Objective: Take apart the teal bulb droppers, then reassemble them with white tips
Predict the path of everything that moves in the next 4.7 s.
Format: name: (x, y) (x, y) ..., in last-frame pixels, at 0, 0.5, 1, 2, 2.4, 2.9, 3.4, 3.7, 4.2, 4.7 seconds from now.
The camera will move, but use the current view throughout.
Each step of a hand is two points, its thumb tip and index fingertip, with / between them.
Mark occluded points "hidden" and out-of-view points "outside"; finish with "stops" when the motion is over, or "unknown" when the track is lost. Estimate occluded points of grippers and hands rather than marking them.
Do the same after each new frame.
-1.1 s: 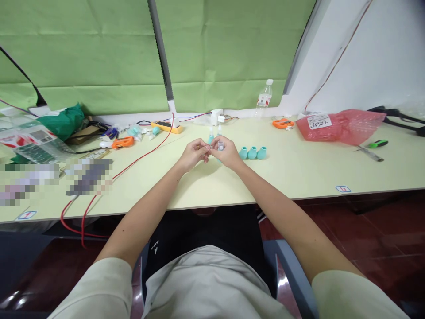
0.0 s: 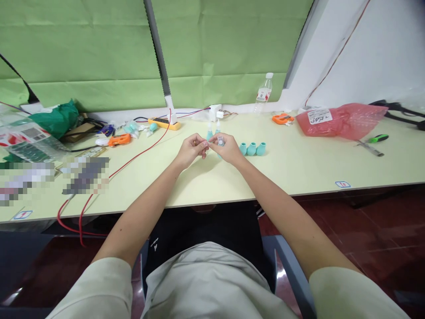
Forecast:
clear plastic dropper neck: (221, 142) (222, 140) (226, 131) (221, 142) (222, 141) (221, 144) (221, 143) (221, 143) (221, 143) (222, 139)
left hand: (211, 143)/(204, 145) (212, 145)/(205, 146) (214, 153)/(211, 153) (213, 169)/(215, 168) stops
right hand: (207, 144)/(210, 143) (208, 144)/(211, 147) (228, 137)/(229, 138) (225, 152)/(224, 148) (227, 152)/(225, 148) (228, 153)/(224, 150) (224, 153)/(225, 149) stops

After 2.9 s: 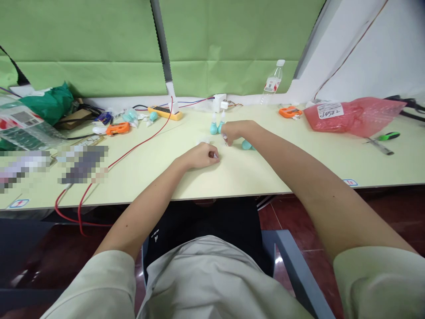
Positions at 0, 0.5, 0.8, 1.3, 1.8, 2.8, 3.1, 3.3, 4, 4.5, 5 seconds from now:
white dropper tip: hidden hidden hidden hidden hidden hidden hidden hidden (187, 137) (194, 144) (194, 144)
clear plastic dropper neck: (225, 136) (225, 136) (225, 136) (224, 135) (226, 131) (227, 141) (227, 140) (227, 140) (226, 125) (224, 133) (222, 134)
left hand: (217, 162)/(218, 162) (216, 161)/(218, 161) (217, 161)/(218, 162) (217, 162)/(218, 162) (217, 161)/(218, 162) (217, 161)/(218, 162) (217, 161)/(218, 162) (216, 161)/(218, 162) (188, 142)/(189, 140) (193, 149)/(193, 150) (194, 150)/(193, 148)
right hand: (232, 146)/(228, 142) (228, 146)/(229, 142) (230, 146)/(228, 143) (231, 145)/(228, 143) (229, 144)/(228, 141) (233, 151)/(233, 153) (231, 152)/(231, 153) (229, 152)/(232, 151) (218, 131)/(215, 131) (218, 137)/(215, 137) (216, 140)/(213, 140)

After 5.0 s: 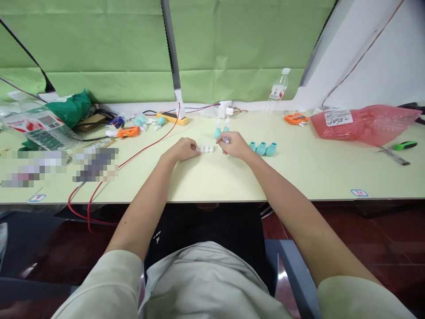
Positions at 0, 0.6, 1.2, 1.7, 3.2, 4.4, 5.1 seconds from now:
teal rubber bulb: (227, 143) (220, 155) (219, 155) (221, 155) (218, 153) hidden (222, 155)
left hand: (198, 154)/(197, 152) (214, 145)/(213, 142) (212, 144)/(212, 142) (213, 146)/(211, 144) (215, 139)/(217, 142) (215, 140)/(218, 140) (214, 142)/(217, 144)
right hand: (220, 145)/(217, 145) (214, 156)/(213, 143) (211, 155)/(214, 142) (214, 157)/(215, 146) (210, 152)/(215, 142) unknown

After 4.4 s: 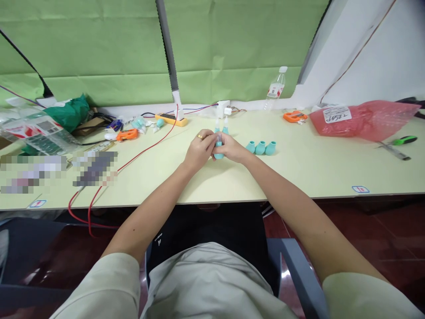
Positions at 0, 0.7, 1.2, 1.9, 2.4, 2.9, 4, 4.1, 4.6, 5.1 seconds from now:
teal rubber bulb: hidden (221, 155) (220, 154) (220, 153) (221, 153) (221, 153) (253, 122) (257, 121) (266, 118) (260, 123)
clear plastic dropper neck: (218, 139) (219, 141) (218, 140) (218, 139) (218, 139) (219, 139) (256, 104) (259, 104) (265, 112) (259, 118)
left hand: (214, 140)/(217, 140) (213, 142)/(216, 144) (211, 142)/(212, 142) (210, 142)/(211, 143) (212, 142)/(211, 141) (214, 141)/(216, 141) (226, 158)/(226, 161) (228, 156)/(228, 160) (232, 161)/(231, 164) (232, 159)/(231, 160)

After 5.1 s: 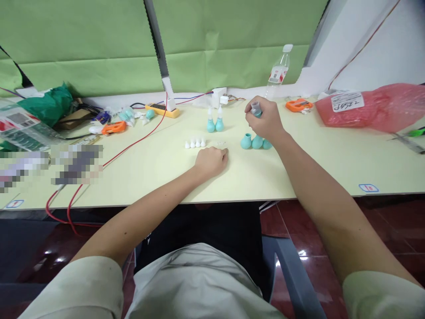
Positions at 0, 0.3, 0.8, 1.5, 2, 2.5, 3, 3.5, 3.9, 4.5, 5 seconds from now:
teal rubber bulb: (257, 113) (253, 117) (251, 118) (245, 128) (222, 157) (220, 147) (253, 107) (256, 109) (254, 112) stops
clear plastic dropper neck: (256, 107) (251, 112) (249, 113) (244, 117) (216, 145) (212, 137) (197, 137) (187, 137) stops
left hand: (225, 154)/(226, 155) (225, 152)/(224, 153) (224, 151)/(222, 153) (214, 143)/(217, 147) (218, 138)/(215, 141) (214, 129)/(214, 138) unknown
right hand: (244, 115)/(248, 113) (244, 120)/(244, 117) (243, 123)/(242, 119) (234, 126)/(236, 122) (216, 159)/(215, 153) (217, 148)/(214, 149) (246, 106)/(243, 102) (244, 109)/(247, 107) (243, 112)/(245, 110) (241, 115)/(243, 112) (240, 117)/(242, 113)

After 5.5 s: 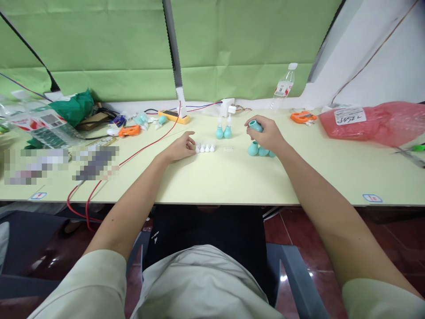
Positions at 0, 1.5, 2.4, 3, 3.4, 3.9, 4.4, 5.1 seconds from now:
teal rubber bulb: (256, 128) (257, 124) (273, 143) stops
left hand: (195, 154)/(196, 134) (198, 154)/(195, 132) (195, 144)/(193, 132) (197, 153)/(196, 135) (199, 155)/(199, 135) (199, 153)/(200, 135) (197, 140)/(199, 141) (197, 141)/(199, 143)
right hand: (247, 131)/(246, 127) (249, 121)/(250, 121) (271, 138)/(267, 142) (268, 138)/(266, 142) (268, 116)/(263, 116) (217, 143)/(207, 133) (202, 141)/(199, 141) (201, 141)/(200, 142)

